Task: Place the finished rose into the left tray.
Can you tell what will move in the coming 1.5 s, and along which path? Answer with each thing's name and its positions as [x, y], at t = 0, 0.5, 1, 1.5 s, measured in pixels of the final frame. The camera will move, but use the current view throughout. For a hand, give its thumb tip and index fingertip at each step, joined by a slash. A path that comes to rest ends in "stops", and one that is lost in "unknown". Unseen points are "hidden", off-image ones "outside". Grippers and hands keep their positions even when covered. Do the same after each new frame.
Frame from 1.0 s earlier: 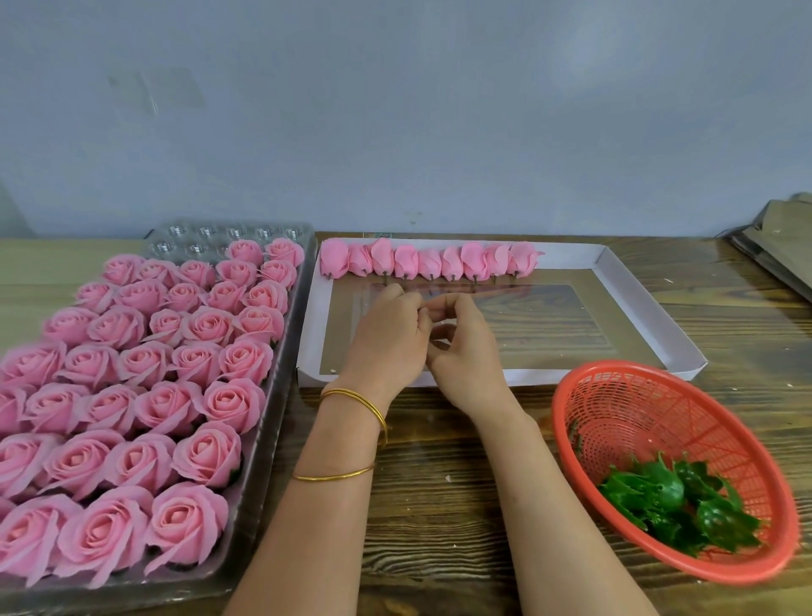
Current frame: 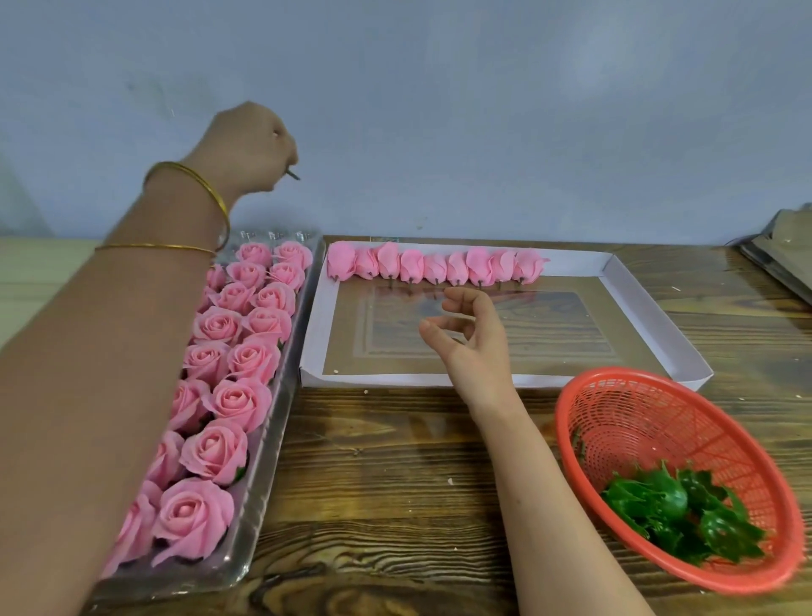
left hand: [287, 150]/[291, 165] [212, 232]/[200, 245] [226, 259]/[223, 269] [236, 264]/[233, 265]

